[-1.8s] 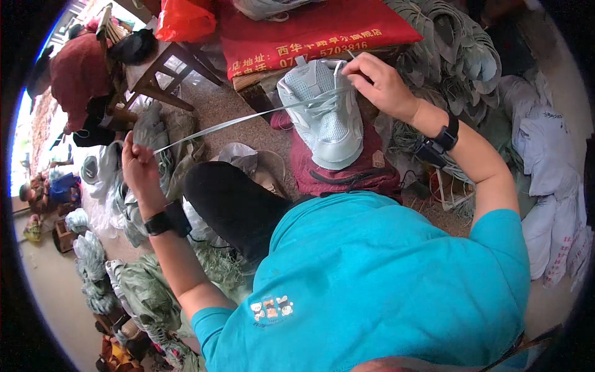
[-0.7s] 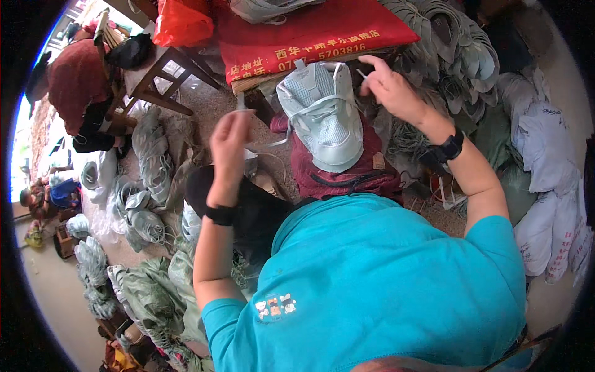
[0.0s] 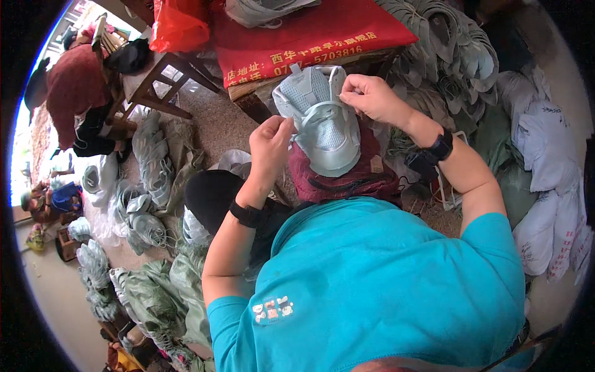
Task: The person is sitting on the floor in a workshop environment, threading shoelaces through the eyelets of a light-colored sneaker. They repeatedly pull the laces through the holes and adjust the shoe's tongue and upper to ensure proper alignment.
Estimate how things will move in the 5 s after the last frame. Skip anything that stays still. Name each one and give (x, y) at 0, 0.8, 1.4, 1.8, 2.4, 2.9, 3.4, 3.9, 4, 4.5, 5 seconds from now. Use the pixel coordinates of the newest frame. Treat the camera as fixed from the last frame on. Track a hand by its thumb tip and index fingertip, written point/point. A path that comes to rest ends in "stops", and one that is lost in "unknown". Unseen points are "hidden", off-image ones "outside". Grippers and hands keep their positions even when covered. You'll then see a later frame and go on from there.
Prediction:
pale blue sneaker upper: (322, 121) (323, 121) (326, 136) (320, 124) (317, 126) (320, 109) (322, 127) (324, 113) (324, 115) (330, 128) (324, 122)
pale blue shoelace: (314, 108) (317, 108) (295, 130) (304, 115) (297, 121) (332, 89) (297, 124) (341, 106) (340, 106) (312, 102) (329, 97)
left hand: (291, 119)/(294, 130) (292, 116)/(287, 111) (292, 88)/(307, 105) (272, 104)/(276, 104) (275, 124)/(281, 114) (285, 132)/(284, 125) (277, 118)/(273, 115) (305, 107)/(299, 105) (305, 104)/(300, 101) (308, 105)/(302, 91) (306, 119)/(296, 115)
right hand: (342, 96)/(344, 97) (348, 102)/(348, 89) (327, 142)/(325, 138) (326, 89)/(321, 87) (314, 92)/(303, 79) (274, 152)/(262, 142) (310, 108)/(304, 103) (290, 212)/(291, 210) (301, 210)/(303, 208) (316, 98)/(324, 88) (376, 49)/(376, 44)

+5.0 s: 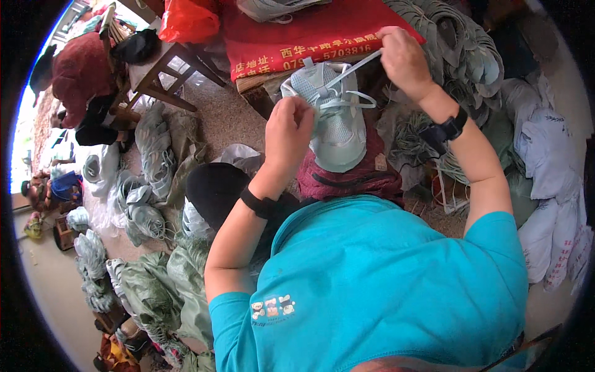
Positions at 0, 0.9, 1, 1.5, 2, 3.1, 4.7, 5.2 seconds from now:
pale blue shoelace: (337, 93) (321, 101) stops
left hand: (313, 113)/(303, 109) (266, 111)/(260, 100) (291, 114)/(286, 103) (311, 111)/(307, 106) (300, 117)/(293, 112) (288, 103)/(284, 96) (220, 113)/(219, 106) (289, 105)/(296, 110)
right hand: (385, 49)/(385, 44) (381, 69)/(374, 61) (359, 91)/(350, 83) (345, 88)/(343, 83) (353, 96)/(348, 87) (343, 89)/(346, 86) (412, 85)/(410, 78) (353, 85)/(354, 83)

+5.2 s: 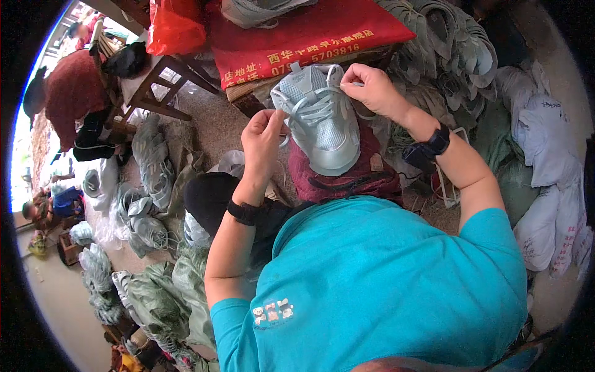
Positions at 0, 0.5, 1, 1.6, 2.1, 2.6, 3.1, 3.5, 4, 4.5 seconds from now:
left hand: (279, 112)/(287, 116) (281, 113)/(280, 118) (284, 104)/(277, 97) (288, 96)/(286, 103) (263, 66)/(268, 69) (258, 86)/(275, 98) (275, 109)/(277, 119) (282, 113)/(281, 125) (284, 102)/(281, 111) (285, 100)/(283, 96)
right hand: (343, 86)/(344, 84) (338, 95)/(336, 89) (345, 87)/(331, 79) (321, 81)/(329, 82) (286, 81)/(284, 88) (315, 54)/(298, 43) (344, 75)/(345, 75) (336, 83)/(336, 79) (339, 80)/(331, 74) (339, 79)/(342, 77)

